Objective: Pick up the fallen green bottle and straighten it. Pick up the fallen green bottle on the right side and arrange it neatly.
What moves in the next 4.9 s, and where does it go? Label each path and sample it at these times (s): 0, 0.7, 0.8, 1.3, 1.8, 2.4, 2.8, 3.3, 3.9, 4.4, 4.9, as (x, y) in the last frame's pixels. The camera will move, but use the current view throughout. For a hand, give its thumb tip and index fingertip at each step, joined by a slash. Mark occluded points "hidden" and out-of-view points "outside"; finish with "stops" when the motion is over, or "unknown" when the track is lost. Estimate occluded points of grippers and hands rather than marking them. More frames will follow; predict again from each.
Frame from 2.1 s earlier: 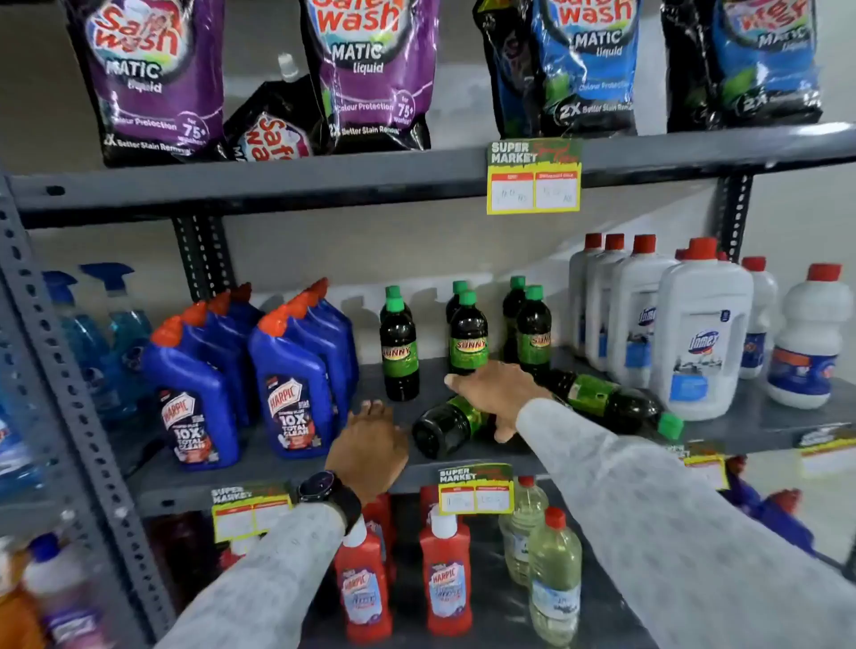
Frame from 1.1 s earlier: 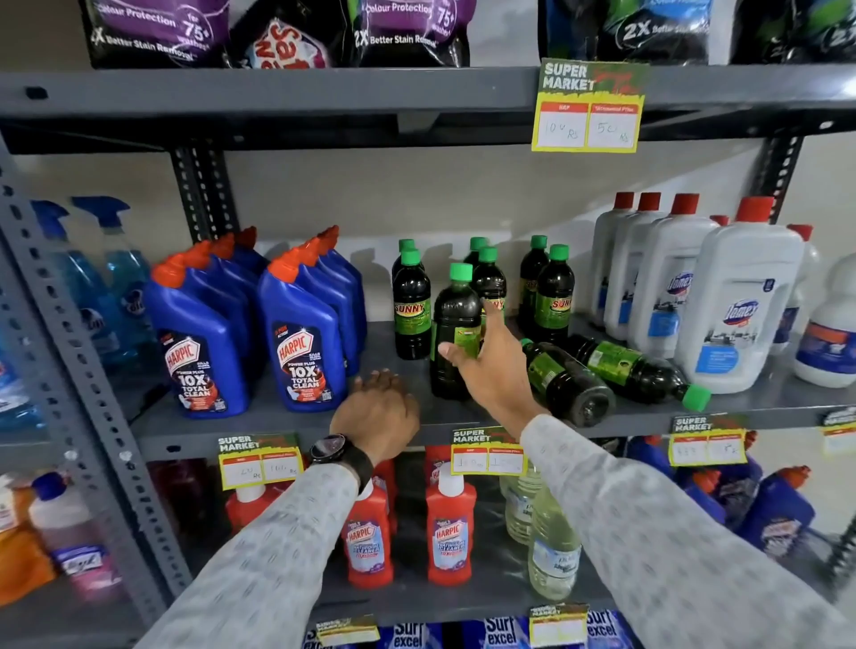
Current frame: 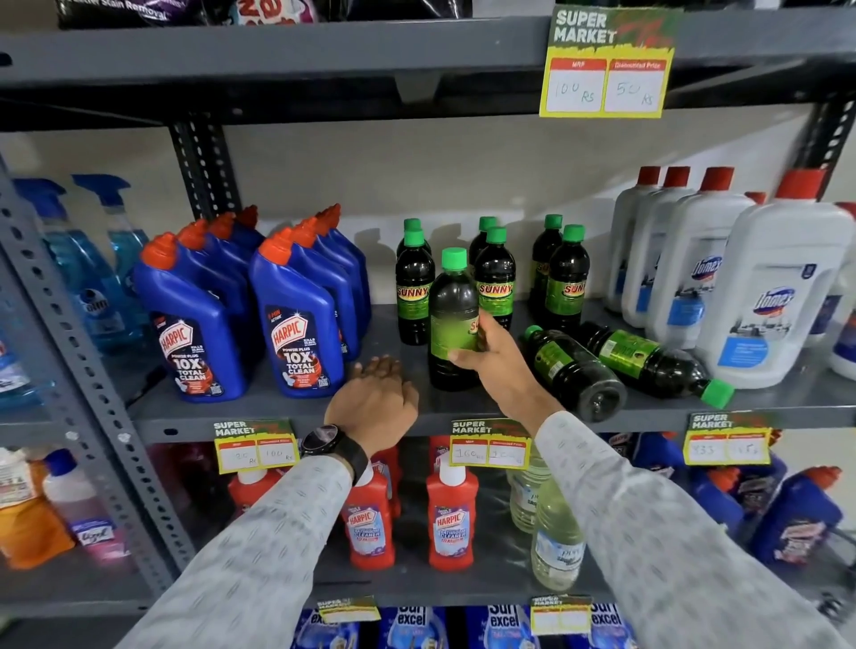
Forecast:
dark Sunny bottle with green cap: (572, 373) (572, 373) (572, 373) (572, 373) (570, 376) (543, 293) (539, 320) (534, 321) (535, 322) (533, 322) (528, 321)
right hand: (450, 360)/(453, 315) (428, 367)/(461, 313) (430, 363)/(459, 310) (437, 336)/(470, 295) (542, 358)/(577, 357) (529, 291)/(561, 294) (522, 330)/(562, 319) (518, 361)/(544, 317) (511, 363)/(537, 320) (517, 363)/(547, 323) (513, 366)/(543, 324)

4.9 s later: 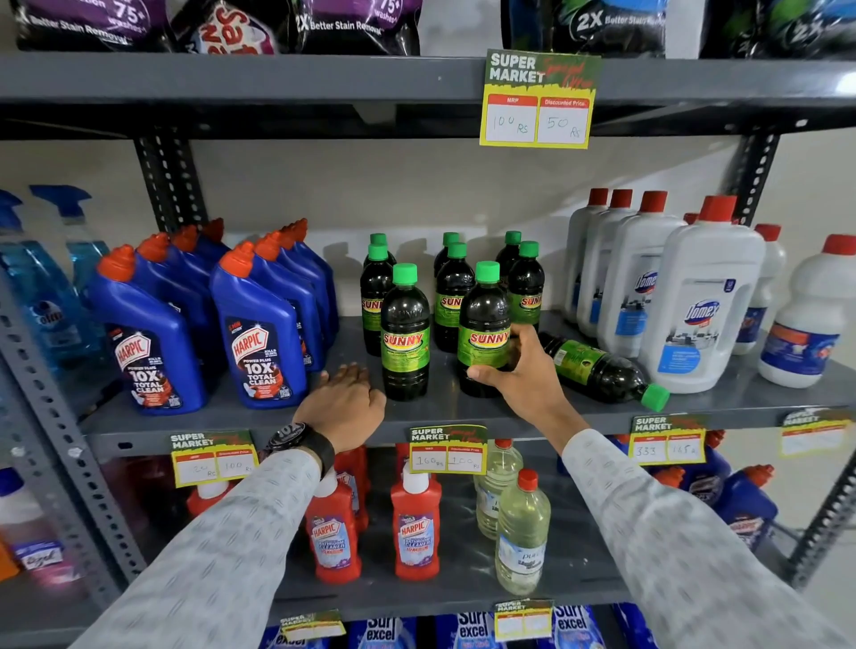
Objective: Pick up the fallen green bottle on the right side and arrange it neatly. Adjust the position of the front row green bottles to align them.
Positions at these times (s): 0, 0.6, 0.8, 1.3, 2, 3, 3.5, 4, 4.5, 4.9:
dark Sunny bottle with green cap: (598, 371) (598, 371) (591, 375) (600, 354) (554, 331) stops
left hand: (374, 390)/(362, 369) (359, 380)/(347, 359) (374, 399)/(363, 377) (374, 388)/(360, 376) (375, 391)/(361, 371) stops
right hand: (471, 374)/(499, 335) (517, 335)/(530, 305) (608, 384)/(622, 355) (636, 346)/(645, 348) (553, 279)/(552, 269) (528, 370)/(560, 330) (536, 369)/(564, 333) (541, 365)/(568, 329) (531, 364)/(573, 327) (530, 368)/(578, 326)

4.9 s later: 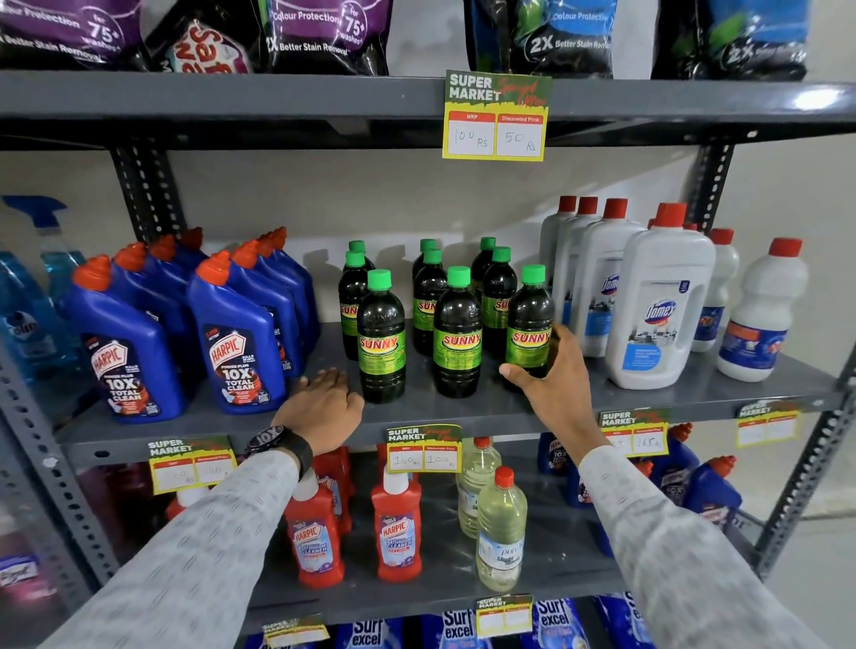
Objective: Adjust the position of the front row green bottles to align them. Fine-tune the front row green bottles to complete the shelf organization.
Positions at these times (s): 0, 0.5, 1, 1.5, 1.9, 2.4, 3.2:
dark Sunny bottle with green cap: (381, 340) (381, 338) (380, 338) (356, 341) stops
dark Sunny bottle with green cap: (457, 336) (457, 336) (455, 335) (437, 338) stops
left hand: (352, 391)/(342, 371) (384, 383)/(345, 330) (391, 388)/(364, 339) (367, 391)/(343, 342) (366, 385)/(342, 340) (347, 402)/(328, 395) (347, 401)/(330, 395)
right hand: (502, 368)/(547, 327) (467, 380)/(489, 358) (445, 378)/(476, 345) (430, 382)/(456, 349) (428, 384)/(462, 337) (515, 365)/(555, 330) (509, 374)/(545, 339)

